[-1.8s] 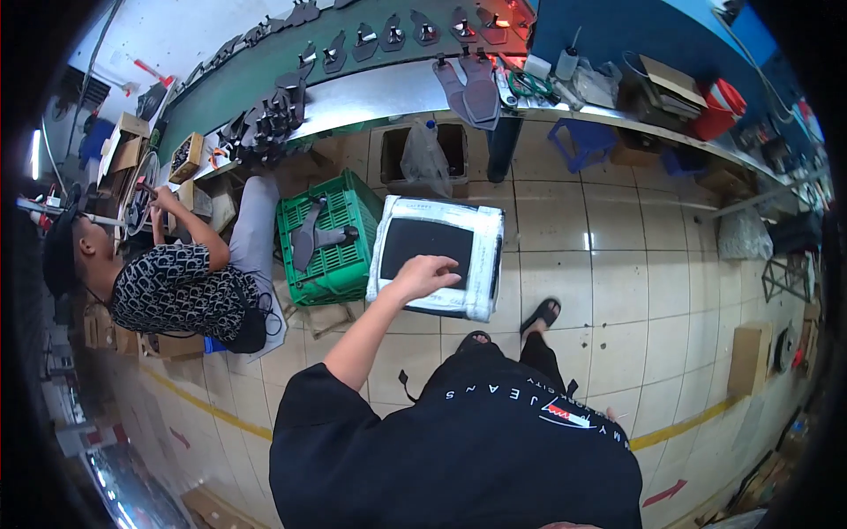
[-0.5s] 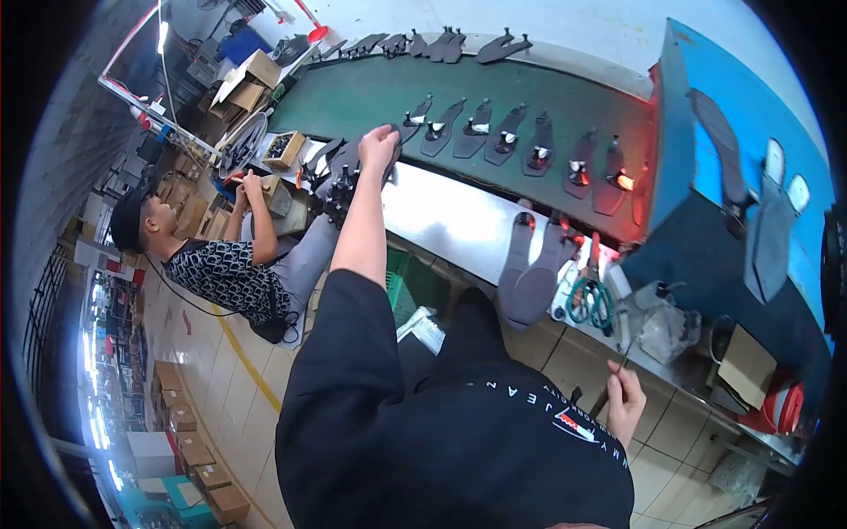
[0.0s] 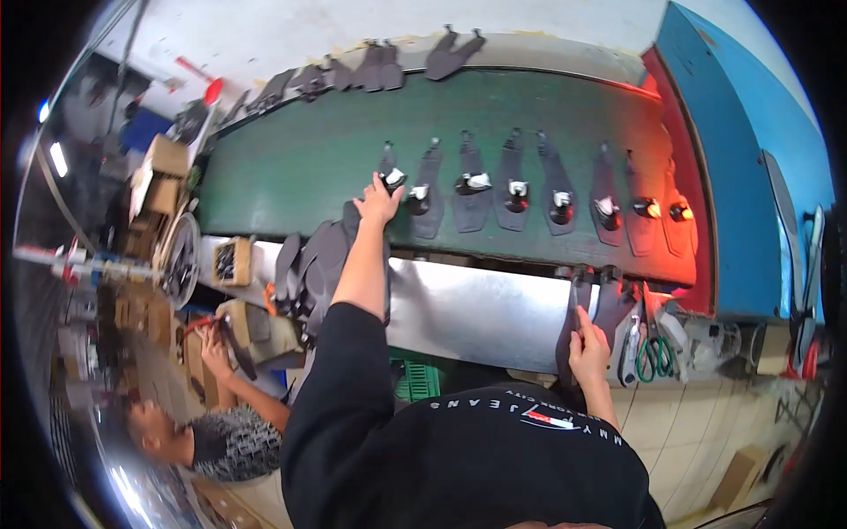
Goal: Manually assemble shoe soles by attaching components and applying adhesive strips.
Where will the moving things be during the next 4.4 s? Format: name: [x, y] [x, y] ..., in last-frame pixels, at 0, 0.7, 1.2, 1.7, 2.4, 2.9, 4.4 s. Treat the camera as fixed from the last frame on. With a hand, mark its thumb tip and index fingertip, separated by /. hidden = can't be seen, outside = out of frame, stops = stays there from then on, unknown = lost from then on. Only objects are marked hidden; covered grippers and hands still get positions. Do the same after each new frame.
wooden-handled metal file: [628, 396] [556, 350] [557, 344] [557, 350] [556, 344] hidden [560, 339]
dark shoe sole: [425, 192] [464, 202] hidden hidden [531, 230] [481, 410] [514, 380]
dark shoe sole: [471, 188] [493, 192] [527, 193] hidden hidden [529, 253] [529, 253]
glossy black shoe heel: [393, 179] [438, 169] [492, 162] [561, 171] [495, 166] [496, 327] [485, 362]
glossy black shoe heel: [418, 200] [460, 198] hidden hidden hidden hidden hidden
dark shoe sole: [388, 179] [432, 184] [474, 194] [514, 180] [514, 190] [513, 200] [513, 200]
dark shoe sole: [512, 185] [512, 185] [556, 182] [568, 166] [559, 171] [559, 171] hidden
dark shoe sole: [556, 188] [556, 188] [588, 184] [598, 169] [590, 164] [590, 164] hidden
glossy black shoe heel: [472, 183] [491, 187] [524, 186] hidden hidden hidden hidden
glossy black shoe heel: [516, 197] [516, 197] [540, 184] [584, 195] [574, 179] stops
glossy black shoe heel: [561, 206] [561, 206] [562, 195] [590, 212] [605, 219] hidden hidden
glossy black shoe heel: [607, 212] [607, 212] [602, 212] [608, 214] [609, 236] hidden hidden
left hand: [402, 192]/[373, 175] [444, 172]/[425, 169] [504, 165]/[488, 165] [566, 177]/[552, 162] [502, 183]/[491, 156] [492, 353]/[485, 321] [483, 369]/[489, 350]
right hand: [575, 335]/[580, 309] [572, 328]/[571, 316] [570, 325]/[569, 312] [570, 326]/[569, 314] [570, 318]/[568, 309] [543, 344]/[523, 336] [522, 392]/[520, 369]

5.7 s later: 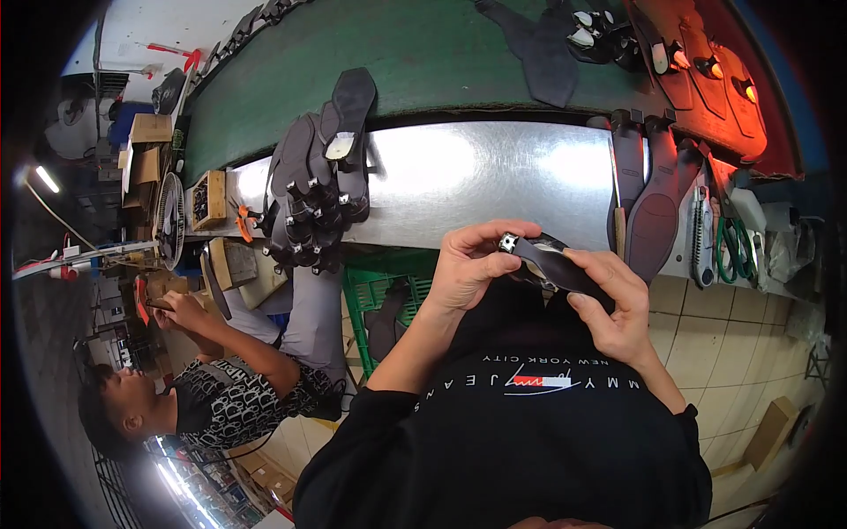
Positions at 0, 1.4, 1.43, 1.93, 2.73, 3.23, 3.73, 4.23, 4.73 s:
wooden-handled metal file: [618, 212] [618, 212] [618, 212] [618, 212] [618, 212] [618, 212] [618, 212] [618, 212] [612, 180]
dark shoe sole: [566, 268] [595, 291] [595, 292] [602, 280] [593, 285] [603, 294] [601, 301] [605, 286] [495, 174]
glossy black shoe heel: [520, 253] [536, 272] [536, 272] [532, 268] [531, 266] [530, 283] [526, 293] [517, 284] [458, 246]
left hand: [515, 262]/[524, 229] [515, 276]/[540, 240] [515, 275]/[540, 240] [524, 277]/[542, 240] [524, 260]/[535, 214] [525, 270]/[551, 261] [541, 286]/[546, 276] [527, 274]/[529, 268] [450, 224]/[462, 207]
right hand: [580, 299]/[572, 254] [571, 297]/[564, 266] [571, 297]/[563, 270] [566, 301]/[552, 285] [563, 308]/[564, 289] [564, 294]/[581, 294] [562, 298]/[579, 297] [559, 288]/[569, 281] [613, 191]/[617, 163]

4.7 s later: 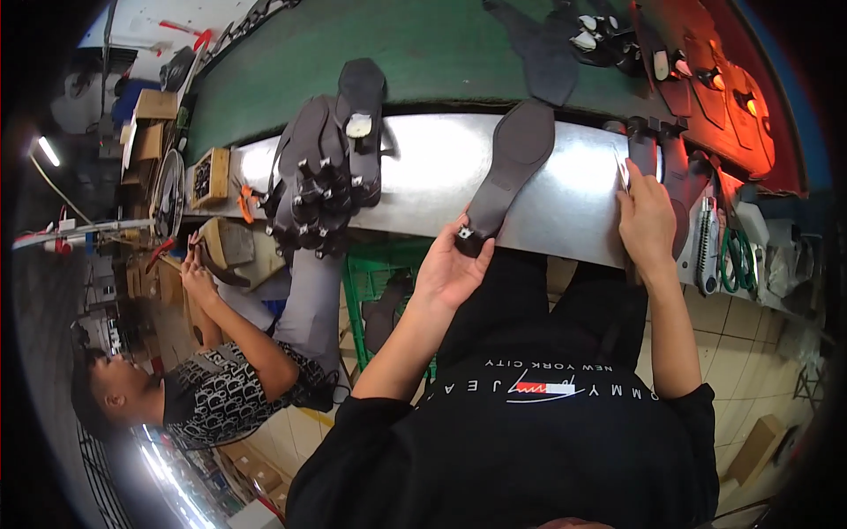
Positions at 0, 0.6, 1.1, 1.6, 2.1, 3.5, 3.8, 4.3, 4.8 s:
wooden-handled metal file: [625, 183] [621, 196] [534, 269] [577, 248] [587, 262] [507, 305] [576, 232] [596, 211] [615, 226]
dark shoe sole: [510, 169] [518, 165] [550, 150] [560, 186] [606, 197] [479, 126] [370, 115] [182, 236] hidden
glossy black shoe heel: [468, 238] [479, 239] [501, 250] [505, 261] [503, 245] [494, 236] [352, 183] hidden hidden
left hand: [462, 215]/[474, 200] [472, 204]/[487, 205] [494, 197]/[511, 210] [486, 201]/[513, 222] [457, 188]/[508, 225] [444, 179]/[503, 205] [324, 154]/[356, 151] [221, 171]/[216, 172] [345, 164]/[353, 152]
right hand: [624, 194]/[629, 167] [628, 204]/[628, 185] [547, 280]/[545, 215] [573, 257]/[554, 232] [582, 246]/[572, 267] [516, 309]/[524, 308] [578, 245]/[576, 254] [602, 223]/[599, 229] [621, 235]/[615, 234]

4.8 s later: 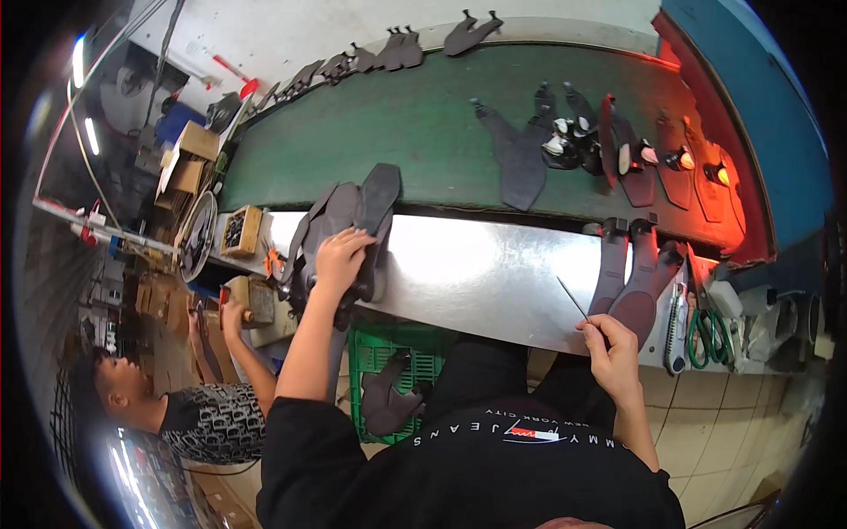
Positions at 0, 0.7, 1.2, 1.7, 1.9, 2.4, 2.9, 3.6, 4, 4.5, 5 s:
wooden-handled metal file: [586, 319] [607, 290] [621, 292] [623, 297] stops
dark shoe sole: [521, 168] [521, 168] [536, 150] [562, 308] [566, 316] [531, 340] [534, 341] [550, 341] [549, 349] [556, 355] [566, 363]
glossy black shoe heel: hidden [554, 150] [537, 164] [542, 284] [518, 317] [503, 329] [506, 330] [508, 329] [507, 337] [507, 339] [511, 351]
dark sole with white heel patch: [375, 202] [367, 219] stops
left hand: [364, 248]/[371, 239] [568, 154]/[544, 149] [539, 171]/[530, 158] [528, 293]/[529, 268] [507, 316]/[513, 299] [494, 332]/[502, 305] [500, 337]/[506, 309] [501, 337]/[507, 310] [500, 345]/[508, 319] [495, 352]/[505, 322] [492, 360]/[511, 340]
right hand: [588, 327]/[583, 326] [611, 302]/[611, 290] [619, 307]/[625, 279] [597, 304]/[590, 254] [579, 315]/[590, 287] [544, 366]/[550, 322] [550, 368]/[550, 331] [554, 367]/[555, 332] [550, 369]/[550, 337] [548, 374]/[543, 343] [542, 377]/[543, 347]

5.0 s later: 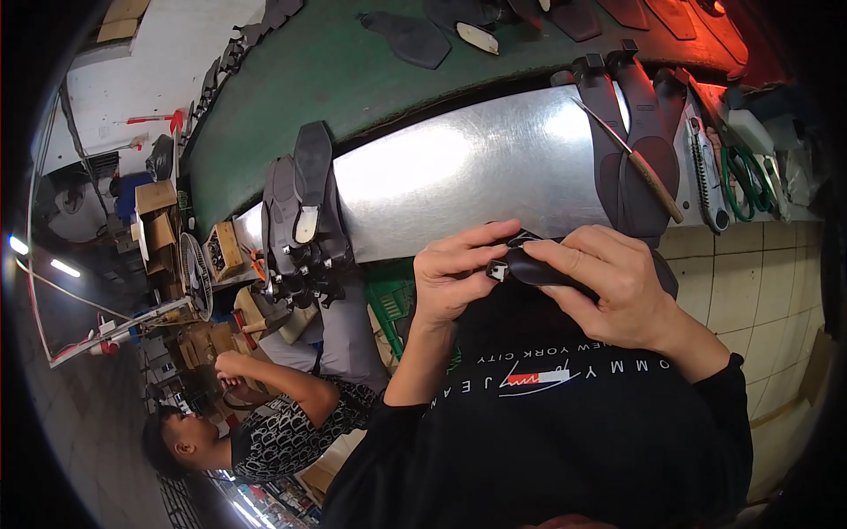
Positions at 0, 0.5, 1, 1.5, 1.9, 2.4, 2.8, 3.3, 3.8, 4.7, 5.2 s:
wooden-handled metal file: [633, 156] [633, 156] [633, 156] [633, 156] [633, 156] [633, 156] [633, 156] [633, 156] [624, 123] [533, 224] [567, 210]
dark shoe sole: [576, 267] [573, 260] [588, 256] [576, 253] [575, 257] [575, 260] [587, 271] [579, 270] [490, 159] [529, 140] [549, 154]
glossy black shoe heel: [507, 263] [518, 252] [518, 249] [515, 244] [511, 245] [509, 257] [519, 269] [503, 270] [449, 239] [494, 243] [500, 249]
left hand: [492, 278]/[503, 249] [503, 266]/[515, 228] [508, 260]/[517, 219] [513, 250]/[520, 213] [505, 249]/[514, 208] [502, 239]/[525, 219] [518, 254]/[533, 246] [516, 257]/[521, 249] [437, 219]/[445, 203] [470, 200]/[490, 204] [489, 204]/[505, 212]
right hand: [556, 285]/[541, 249] [555, 274]/[543, 236] [555, 272]/[540, 257] [550, 285]/[547, 260] [546, 280]/[546, 264] [553, 266]/[565, 254] [552, 266]/[566, 262] [550, 263]/[555, 259] [625, 143]/[622, 120] [539, 237]/[523, 204] [544, 223]/[540, 225]

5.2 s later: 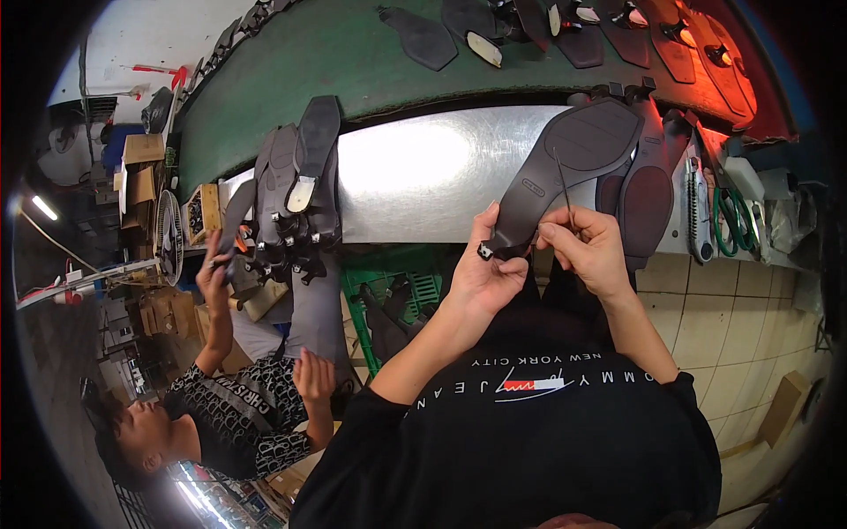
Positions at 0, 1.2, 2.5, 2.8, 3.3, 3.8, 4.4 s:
wooden-handled metal file: [570, 218] [524, 260] [523, 232] [509, 251] [520, 199] [575, 171] [625, 147]
dark shoe sole: [559, 165] [558, 173] [492, 109] [521, 130] [542, 141] [534, 155] [253, 179]
glossy black shoe heel: [496, 247] [485, 235] [482, 231] [478, 232] [501, 218] [504, 220] hidden
left hand: [493, 202]/[507, 213] [436, 191]/[485, 208] [433, 171]/[486, 191] [435, 169]/[484, 183] [482, 193]/[506, 196] [489, 202]/[500, 188] [248, 176]/[238, 174]
right hand: [546, 227]/[541, 229] [528, 263]/[522, 210] [535, 239]/[533, 241] [516, 258]/[518, 260] [507, 234]/[503, 182] [504, 232]/[495, 205] [632, 162]/[624, 142]

